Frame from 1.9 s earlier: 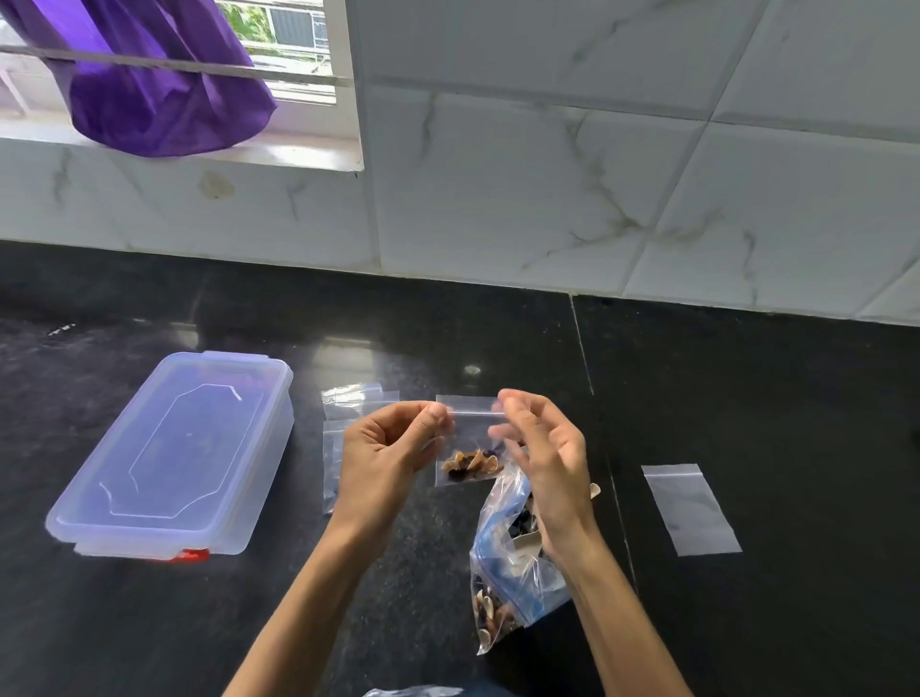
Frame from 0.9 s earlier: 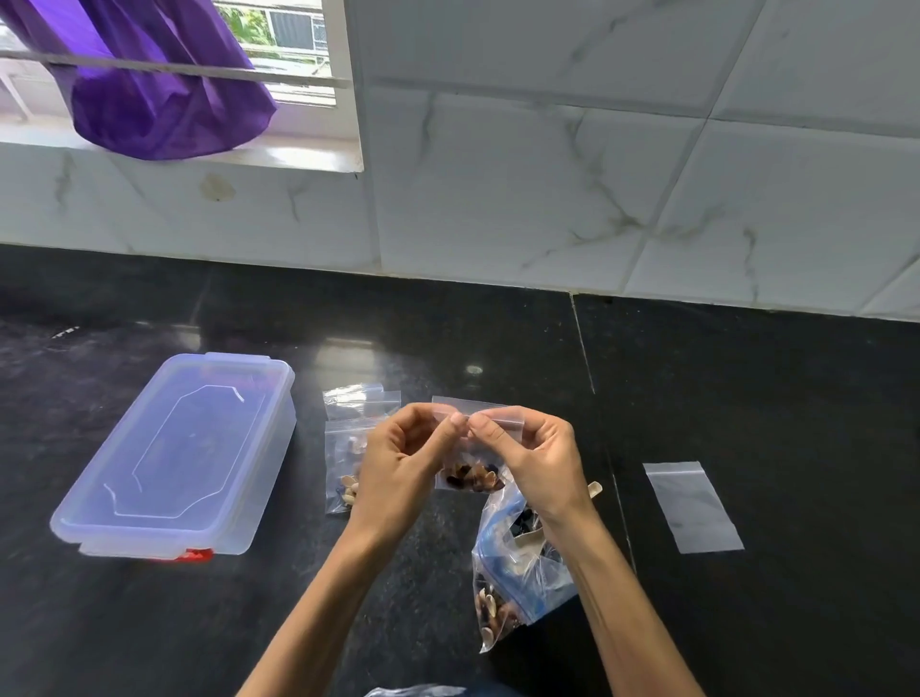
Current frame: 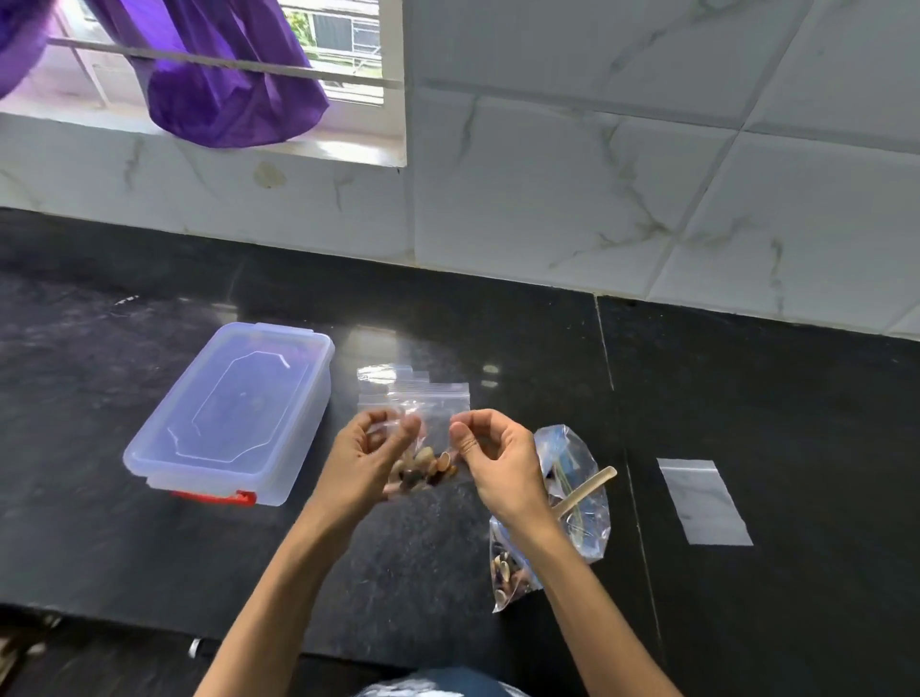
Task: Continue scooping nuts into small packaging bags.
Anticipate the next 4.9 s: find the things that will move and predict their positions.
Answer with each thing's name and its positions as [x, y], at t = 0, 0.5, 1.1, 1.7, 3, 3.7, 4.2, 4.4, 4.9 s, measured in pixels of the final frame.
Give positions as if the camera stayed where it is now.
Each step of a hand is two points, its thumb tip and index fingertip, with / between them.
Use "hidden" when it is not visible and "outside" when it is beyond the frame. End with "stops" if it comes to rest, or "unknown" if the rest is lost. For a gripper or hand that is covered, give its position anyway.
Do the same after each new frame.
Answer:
small zip bag of nuts: [428, 437] [376, 487] [383, 462] [375, 458] stops
small clear zip bag: [704, 502] [704, 502] [704, 502] [704, 502] [693, 495] [627, 406] [518, 401] [490, 391] [501, 391]
left hand: [417, 421]/[416, 417] [367, 506]/[351, 488] [360, 465]/[351, 454] [444, 434]/[430, 415] [668, 484]/[651, 466] [593, 381]/[609, 384] [510, 384]/[501, 376] [507, 373]/[489, 368] [512, 382]/[510, 379]
right hand: [447, 425]/[445, 425] [391, 498]/[394, 495] [400, 464]/[414, 460] [467, 440]/[484, 432] [684, 486]/[709, 485] [609, 405]/[626, 385] [518, 381]/[527, 376] [509, 367]/[496, 371] [513, 371]/[501, 380]

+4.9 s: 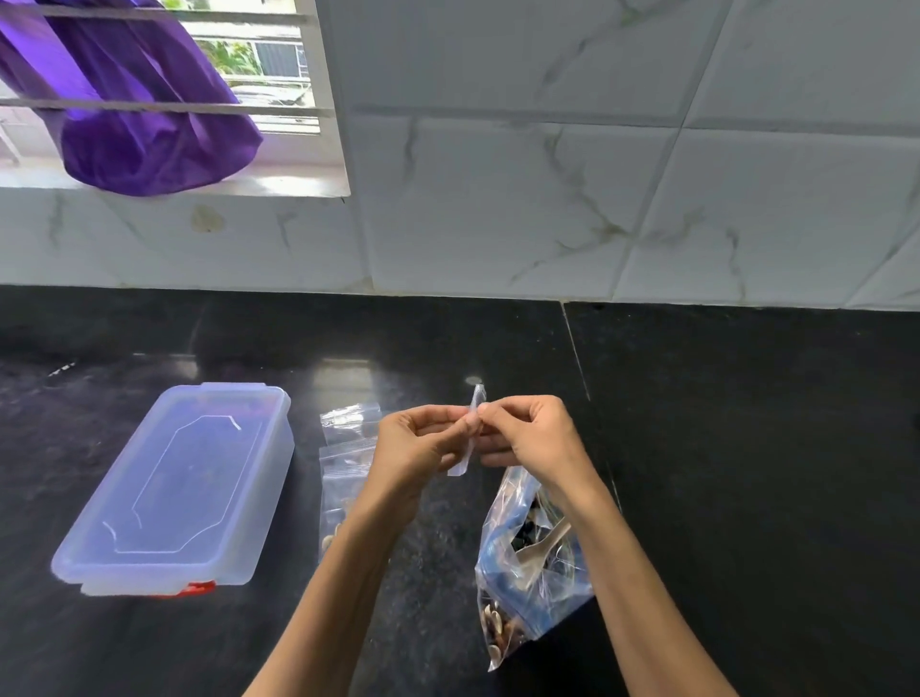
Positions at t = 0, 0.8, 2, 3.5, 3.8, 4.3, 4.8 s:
small clear zip bag: [469, 433] [463, 441] [466, 437] [473, 445] [473, 446] [452, 497] [449, 580]
left hand: [479, 419]/[477, 416] [462, 409]/[467, 421] [462, 435]/[453, 442] [513, 468]/[493, 401] [511, 463]/[487, 413] [490, 514]/[458, 472] [494, 597]/[452, 545]
right hand: [480, 407]/[468, 417] [465, 421]/[464, 427] [488, 434]/[476, 416] [488, 432]/[468, 458] [501, 415]/[476, 421] [573, 496]/[582, 471] [566, 497]/[552, 498]

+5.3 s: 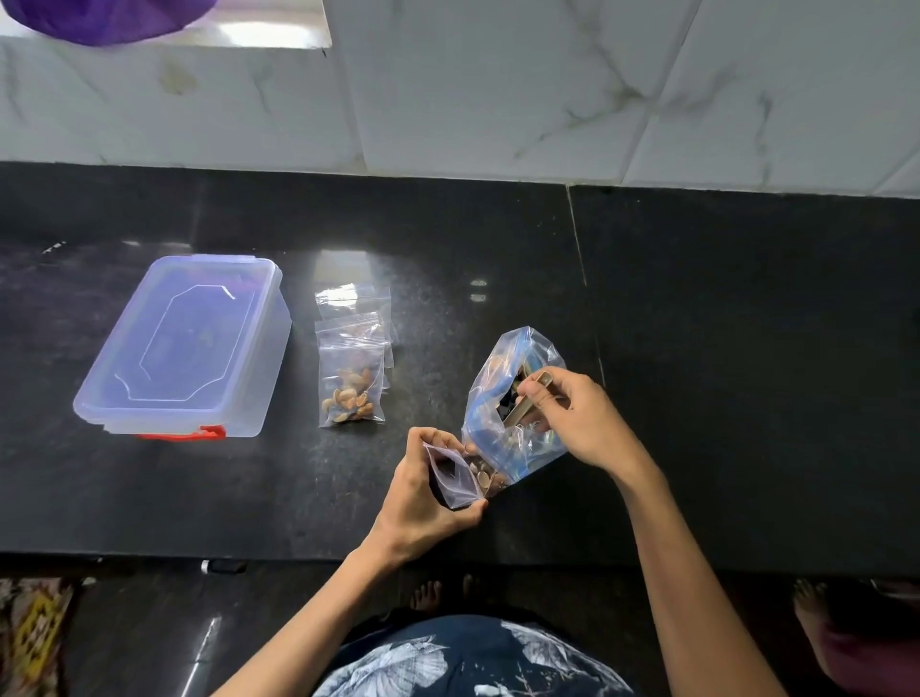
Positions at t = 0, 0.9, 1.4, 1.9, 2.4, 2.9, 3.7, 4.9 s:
small clear zip bag: [454, 477] [455, 475] [458, 468] [460, 466] [462, 480] [459, 458] [460, 453] [461, 462]
wooden spoon: [523, 407] [528, 400] [562, 394] [561, 377] [504, 428] [545, 395] [543, 402] [533, 423]
left hand: [486, 499]/[452, 446] [479, 491]/[451, 448] [492, 486]/[452, 440] [499, 476]/[456, 428] [505, 479]/[460, 432] [503, 469]/[453, 419] [493, 480]/[454, 411] [493, 481]/[459, 426]
right hand: [523, 381]/[514, 390] [544, 371]/[532, 381] [594, 362]/[580, 366] [611, 328]/[590, 339] [524, 379]/[513, 394] [586, 367]/[566, 380] [560, 382]/[551, 391] [554, 396]/[543, 404]

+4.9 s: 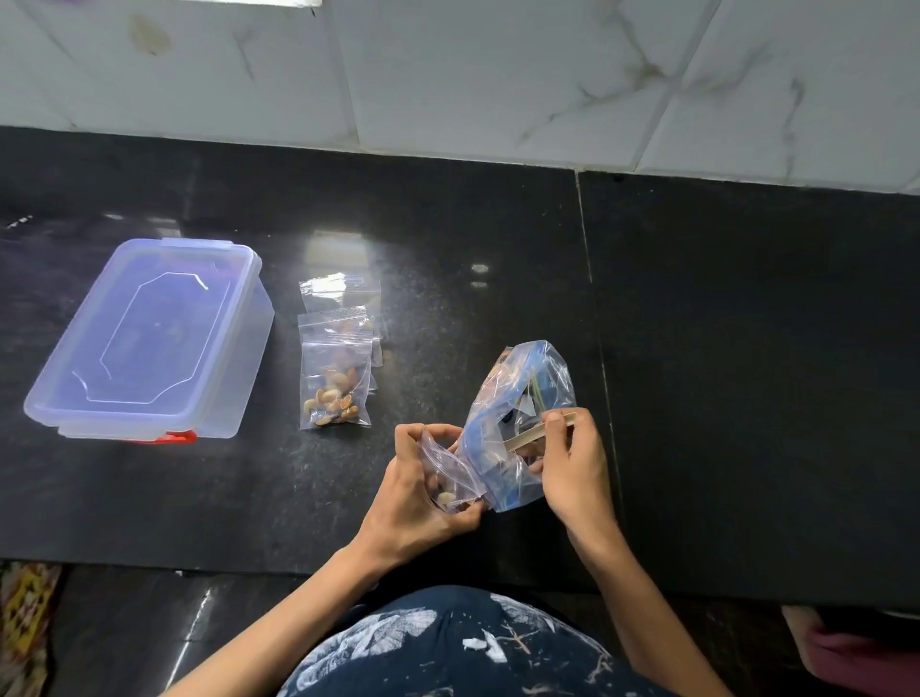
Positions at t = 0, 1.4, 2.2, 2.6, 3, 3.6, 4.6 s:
small clear zip bag: [450, 476] [450, 476] [459, 483] [464, 450] [471, 429] [439, 456] [449, 463]
wooden spoon: [529, 435] hidden hidden hidden hidden [527, 342] [540, 396]
left hand: [483, 496]/[448, 438] [491, 496]/[451, 412] [499, 481]/[452, 400] [502, 438]/[450, 365] [511, 436]/[451, 338] [472, 475]/[446, 385] [480, 487]/[452, 396]
right hand: [552, 407]/[540, 414] [620, 386]/[595, 391] [518, 483]/[500, 476] [509, 456]/[485, 456] [527, 400]/[507, 402] [563, 374]/[549, 377] [597, 403]/[581, 401]

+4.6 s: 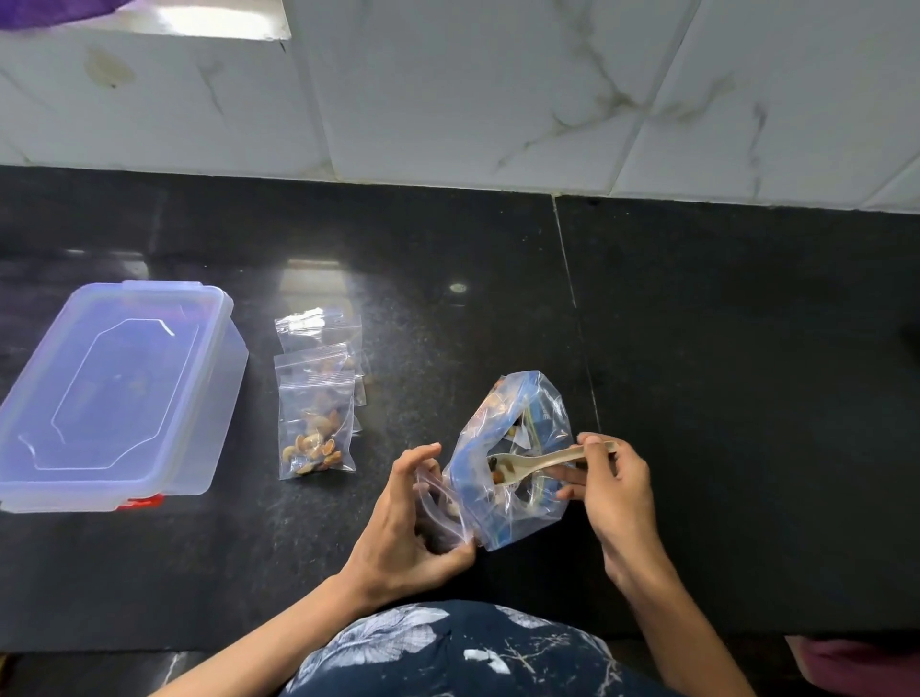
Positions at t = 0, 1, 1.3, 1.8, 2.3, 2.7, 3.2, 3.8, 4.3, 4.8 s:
small clear zip bag: [441, 510] [442, 466] [439, 450] [429, 438] [441, 397] [433, 348] [445, 349] [434, 326] [430, 346] [432, 345]
wooden spoon: [545, 461] [438, 469] hidden [513, 450] [496, 453] stops
left hand: [475, 533]/[442, 440] [488, 467]/[432, 391] [494, 454]/[435, 379] [483, 435]/[417, 369] [505, 398]/[423, 329] [502, 349]/[415, 275] [421, 308]/[429, 340] [399, 271]/[408, 304] [423, 280]/[427, 290] [416, 298]/[431, 291]
right hand: [590, 436]/[574, 435] [505, 458]/[483, 447] [605, 407]/[576, 407] [541, 419]/[530, 423] [519, 391]/[529, 365] [440, 415]/[434, 355] [471, 309]/[445, 327] [464, 283]/[463, 310] [433, 280]/[426, 287] [433, 301]/[419, 300]

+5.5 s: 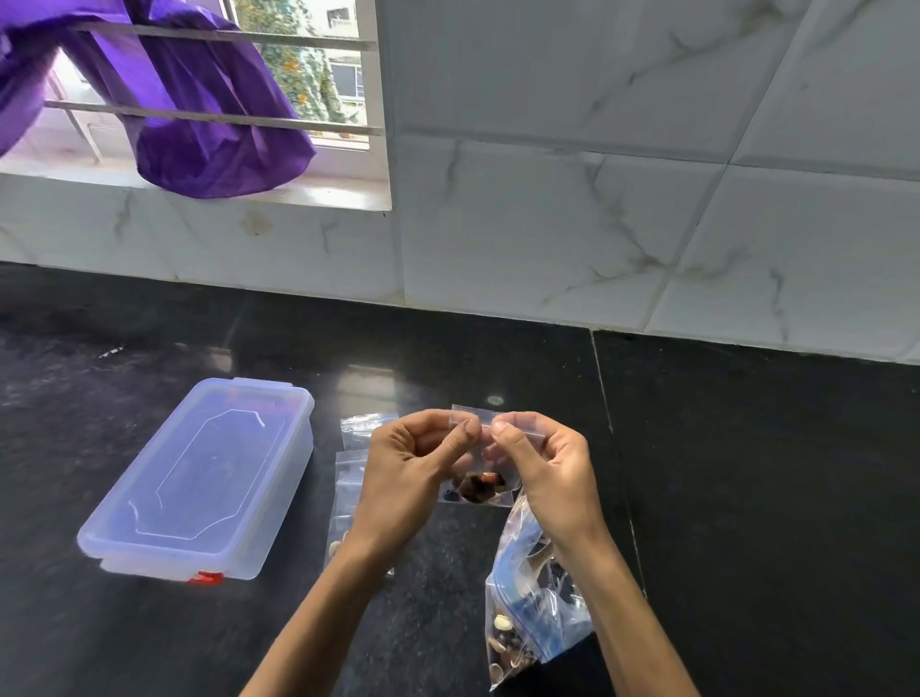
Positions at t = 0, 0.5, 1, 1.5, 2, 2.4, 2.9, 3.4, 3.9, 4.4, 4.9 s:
small clear zip bag: [483, 458] [476, 463] [478, 466] [480, 473] [478, 471] [476, 478] [477, 480] [478, 477] [487, 470] [446, 481] [379, 569]
left hand: [476, 427]/[484, 425] [465, 426]/[476, 429] [459, 430]/[469, 432] [476, 441]/[488, 446] [472, 434]/[483, 446] [471, 441]/[482, 452] [480, 449]/[489, 452] [484, 448]/[494, 451] [465, 445]/[478, 447] [415, 441]/[430, 442] [337, 563]/[344, 546]
right hand: [492, 422]/[485, 425] [486, 429]/[481, 430] [487, 433]/[478, 442] [476, 442]/[468, 448] [485, 438]/[471, 443] [495, 445]/[483, 452] [505, 448]/[492, 452] [504, 443]/[497, 448] [501, 440]/[490, 450] [473, 466]/[468, 459] [392, 573]/[405, 548]

